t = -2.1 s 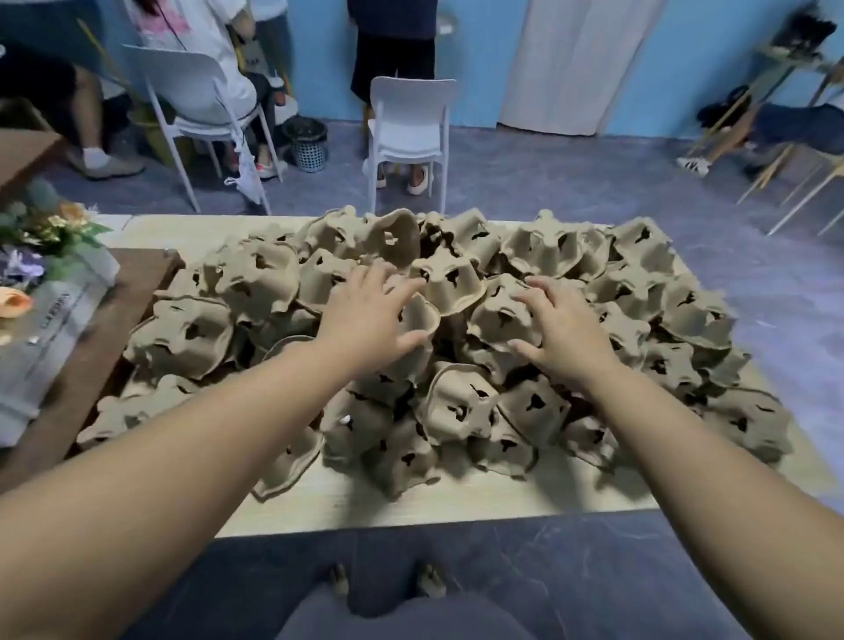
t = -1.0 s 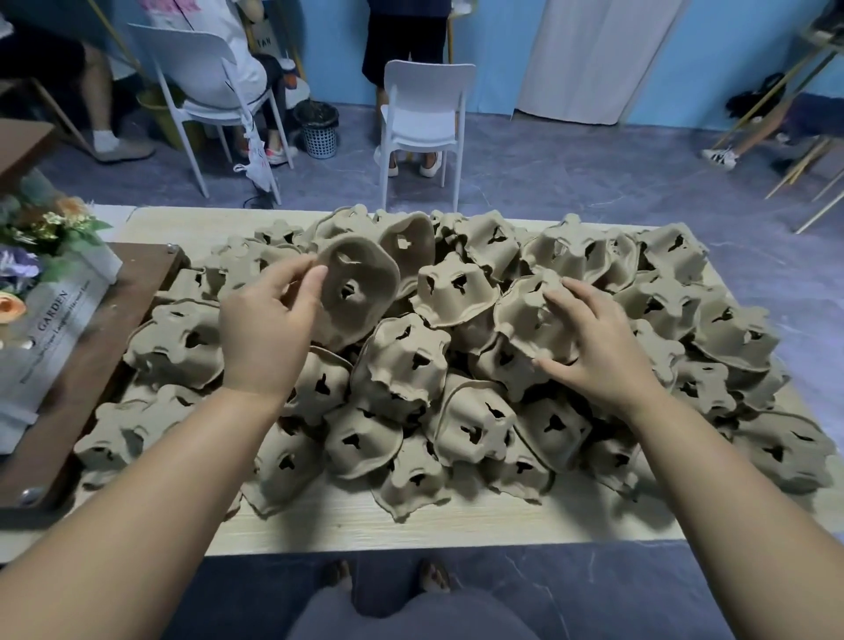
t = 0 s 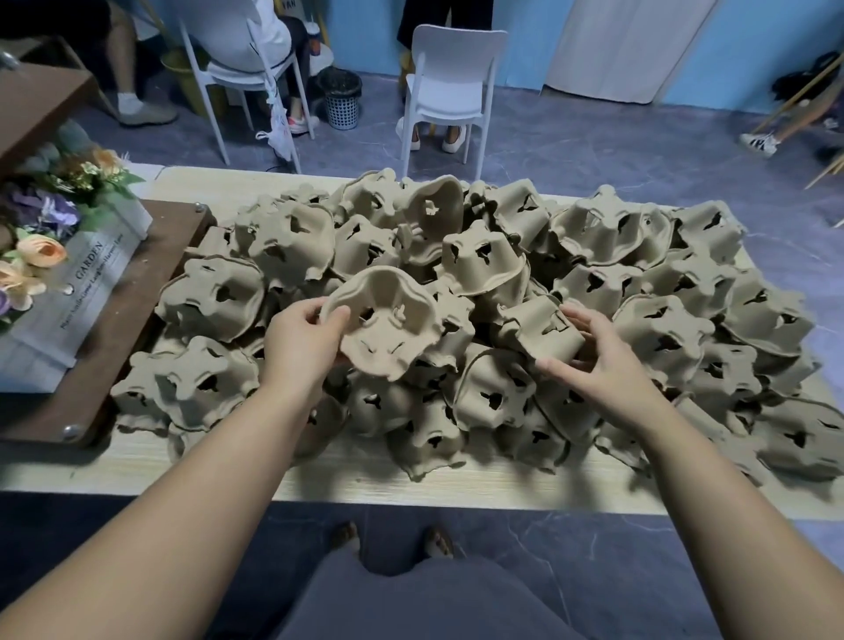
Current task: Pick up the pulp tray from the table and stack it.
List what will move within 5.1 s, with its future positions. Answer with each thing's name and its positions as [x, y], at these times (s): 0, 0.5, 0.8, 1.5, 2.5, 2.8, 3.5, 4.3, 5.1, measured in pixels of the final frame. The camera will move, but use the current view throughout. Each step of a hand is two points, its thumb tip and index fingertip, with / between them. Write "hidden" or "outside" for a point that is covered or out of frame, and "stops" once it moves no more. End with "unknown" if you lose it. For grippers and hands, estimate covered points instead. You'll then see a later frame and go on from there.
brown pulp cup tray: [382, 321] [410, 311] [414, 300] [401, 300] hidden hidden hidden hidden hidden
brown pulp cup tray: [541, 331] [547, 318] [559, 309] [463, 300] [391, 300] [390, 296] [388, 284] [379, 287] [345, 294]
brown pulp cup tray: hidden hidden hidden hidden [495, 289] [485, 289] [537, 213] [469, 283] [406, 290]
left hand: [343, 305]/[348, 303] [353, 294]/[373, 310] [360, 295]/[368, 293] [387, 320]/[385, 322] [345, 298]/[351, 299] [346, 294]/[353, 295] [347, 281]/[353, 286] [355, 298]/[356, 301] [341, 304]/[338, 278]
right hand: [535, 362]/[556, 304] [585, 314]/[583, 308] [599, 307]/[608, 301] [509, 313]/[514, 321] [498, 296]/[498, 277] [487, 303]/[491, 289] [581, 230]/[583, 227] [508, 287]/[513, 288] [441, 268]/[447, 272]

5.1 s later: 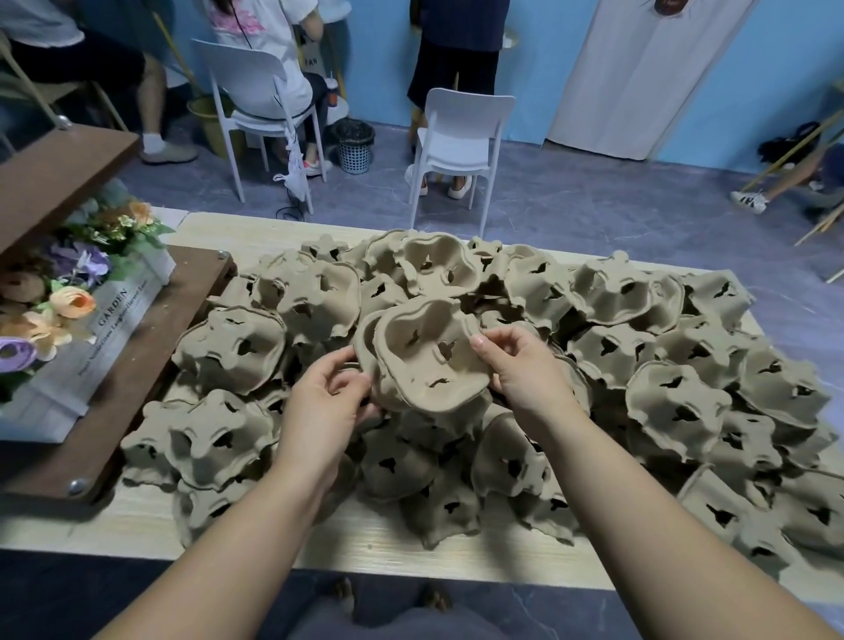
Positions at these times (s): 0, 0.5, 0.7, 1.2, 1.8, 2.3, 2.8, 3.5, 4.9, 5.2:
brown pulp cup tray: [431, 354] [411, 357] [394, 357] [250, 395] [236, 394] [226, 420] hidden hidden hidden hidden
brown pulp cup tray: [320, 297] [320, 297] [320, 297] [317, 301] [321, 263] [299, 372] [269, 416] [218, 431] [172, 482] [174, 465]
brown pulp cup tray: [220, 437] [220, 437] [220, 437] [220, 437] [220, 437] [220, 437] [220, 437] [220, 437] [263, 415] [252, 432]
left hand: [367, 367]/[364, 340] [381, 368]/[368, 344] [365, 371]/[352, 343] [216, 414]/[185, 377] [200, 414]/[174, 379] [208, 422]/[181, 387] [219, 444]/[200, 400] [177, 462]/[146, 413] [129, 504]/[106, 458] [143, 485]/[105, 445]
right hand: [467, 333]/[472, 338] [446, 355]/[457, 342] [431, 352]/[435, 329] [347, 356]/[348, 323] [359, 240]/[359, 238] [346, 370]/[340, 366] [316, 397]/[309, 403] [277, 423]/[281, 402] [267, 430]/[291, 377] [262, 433]/[277, 403]

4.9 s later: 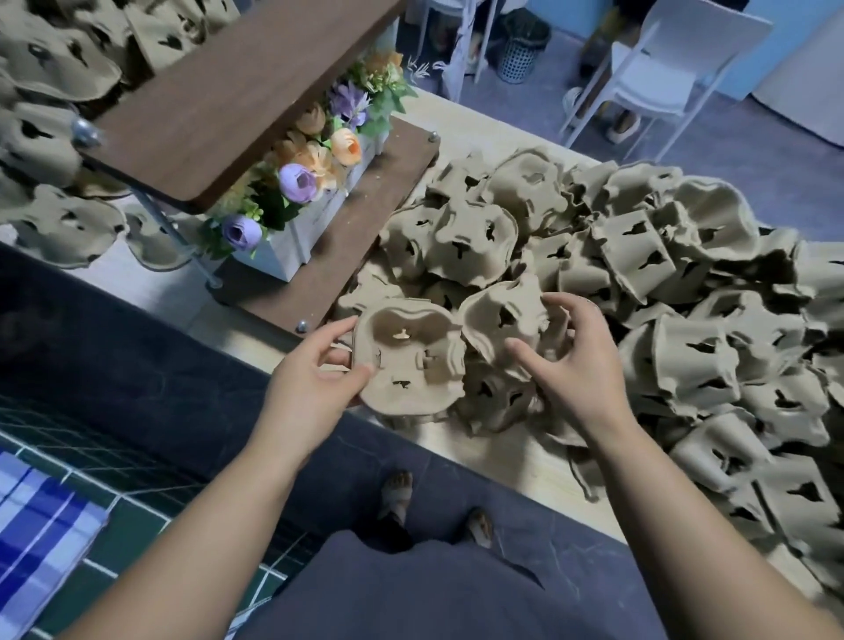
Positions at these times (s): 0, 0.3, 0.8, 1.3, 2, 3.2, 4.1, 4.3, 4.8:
brown pulp cup tray: [409, 356] [418, 342] [416, 343] [426, 342] [406, 320] hidden hidden hidden hidden
brown pulp cup tray: [505, 323] [509, 338] [493, 345] [540, 315] [459, 348] [441, 339] [331, 351] [327, 346] [347, 364]
brown pulp cup tray: [412, 408] [412, 408] [412, 408] [412, 408] [412, 408] [412, 408] [414, 377] [415, 376] [418, 408]
left hand: [374, 363]/[362, 314] [387, 350]/[374, 303] [391, 356]/[373, 310] [400, 352]/[385, 298] [412, 331]/[404, 296] [405, 337]/[389, 291] [302, 340]/[305, 299] [294, 338]/[299, 297] [321, 354]/[322, 314]
right hand: [507, 339]/[538, 293] [526, 343]/[528, 316] [485, 388]/[499, 356] [588, 302]/[590, 281] [488, 304]/[485, 292] [481, 326]/[480, 303] [390, 402]/[437, 359] [435, 380]/[461, 353] [386, 469]/[412, 381]

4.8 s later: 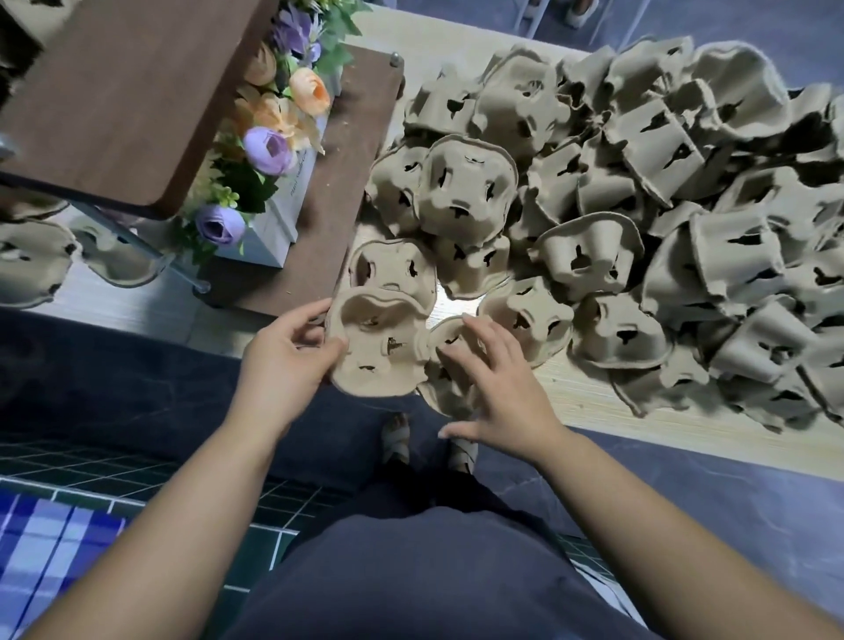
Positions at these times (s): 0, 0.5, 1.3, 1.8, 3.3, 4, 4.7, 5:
brown pulp cup tray: [377, 342] [382, 312] [438, 348] hidden hidden hidden hidden hidden
brown pulp cup tray: [455, 367] [481, 333] [529, 359] [455, 349] [386, 360] [403, 329] [430, 315] hidden
brown pulp cup tray: [392, 272] [392, 272] [392, 272] [392, 272] [453, 274] [475, 269] [526, 281] [443, 310]
left hand: [344, 337]/[333, 294] [338, 316]/[335, 278] [410, 344]/[402, 302] [400, 323]/[415, 305] [336, 364]/[337, 305] [352, 334]/[358, 277] [398, 321]/[392, 272] [365, 292]/[390, 281]
right hand: [438, 435]/[444, 342] [473, 368]/[489, 310] [576, 317]/[540, 319] [501, 315]/[487, 325] [480, 306]/[481, 267] [483, 317]/[486, 303] [549, 319]/[556, 302] [488, 325]/[493, 311]

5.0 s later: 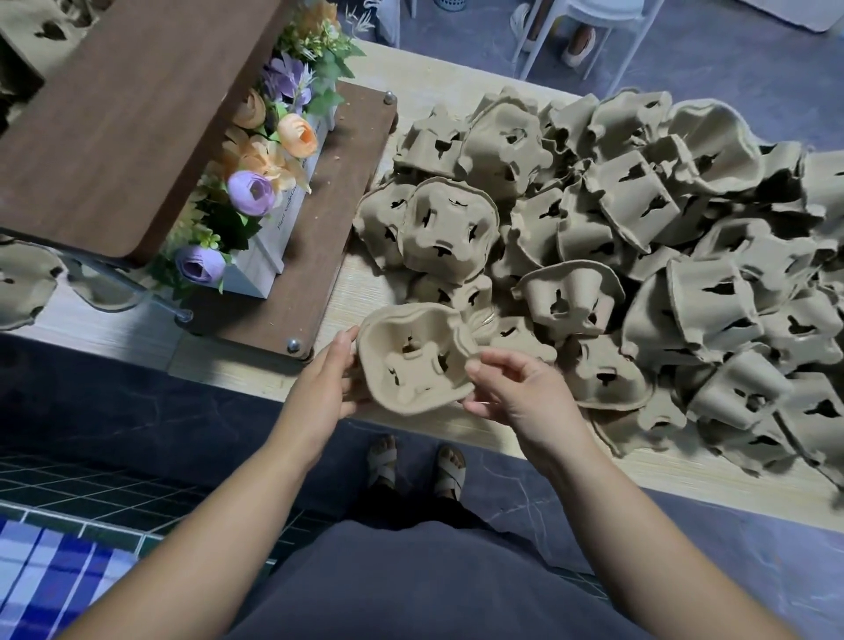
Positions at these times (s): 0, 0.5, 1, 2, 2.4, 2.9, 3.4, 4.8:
brown pulp cup tray: [518, 342] [518, 342] [504, 355] [498, 357] [494, 332] [419, 366] [394, 337] [403, 348]
brown pulp cup tray: [448, 230] [448, 230] [448, 230] [448, 230] [448, 230] [448, 230] [438, 223] [495, 355]
left hand: [345, 330]/[371, 318] [378, 375]/[372, 325] [382, 379]/[379, 329] [392, 376]/[384, 327] [361, 350]/[376, 326] [385, 378]/[371, 327] [361, 350]/[352, 304] [368, 352]/[359, 307]
right hand: [465, 366]/[470, 353] [453, 365]/[465, 362] [493, 392]/[527, 342] [511, 358]/[522, 360] [545, 338]/[544, 342] [458, 371]/[473, 366] [431, 265]/[451, 202] [522, 359]/[535, 376]

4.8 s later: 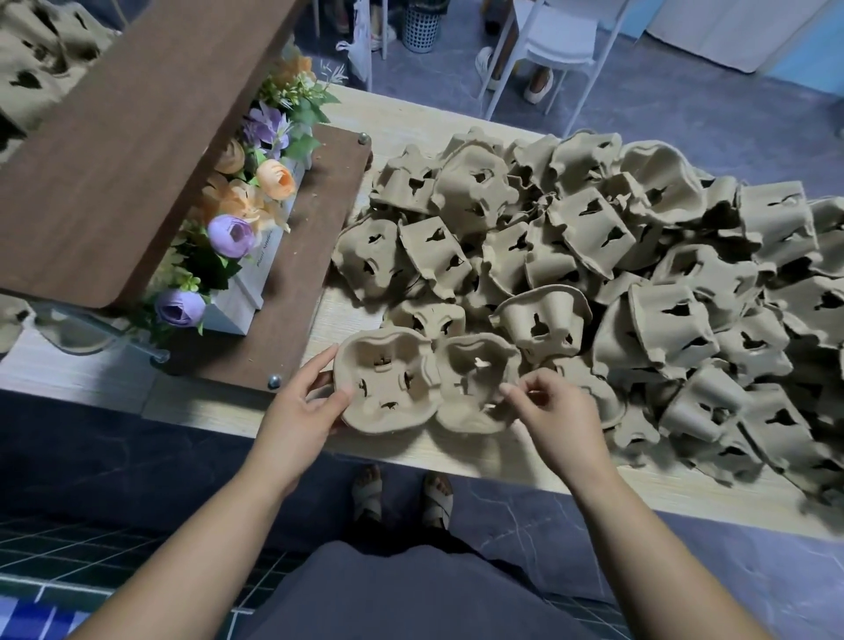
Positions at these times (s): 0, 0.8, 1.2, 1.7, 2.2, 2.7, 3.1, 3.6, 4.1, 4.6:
brown pulp cup tray: [475, 383] [384, 380] [385, 380] [385, 380] hidden hidden hidden hidden hidden hidden
brown pulp cup tray: [435, 255] [435, 255] [427, 247] [462, 255] [388, 376] [383, 378] [369, 373] [369, 375] [383, 377] [389, 378]
brown pulp cup tray: [368, 257] [368, 257] [368, 257] [368, 257] [368, 257] [368, 257] [358, 256] [432, 252] [458, 379] [476, 391]
left hand: [350, 386]/[340, 341] [354, 389]/[344, 348] [352, 387]/[337, 344] [352, 389]/[339, 344] [327, 353]/[347, 335] [353, 393]/[334, 343] [337, 385]/[327, 337] [338, 388]/[325, 341] [350, 381]/[342, 334] [357, 388]/[350, 339]
right hand: [502, 385]/[515, 402] [425, 368]/[443, 350] [420, 284]/[436, 273] [493, 254]/[498, 263] [431, 354]/[441, 361] [424, 331]/[433, 327] [360, 287]/[372, 233] [436, 277]/[457, 241] [481, 366]/[479, 336] [500, 387]/[513, 399]

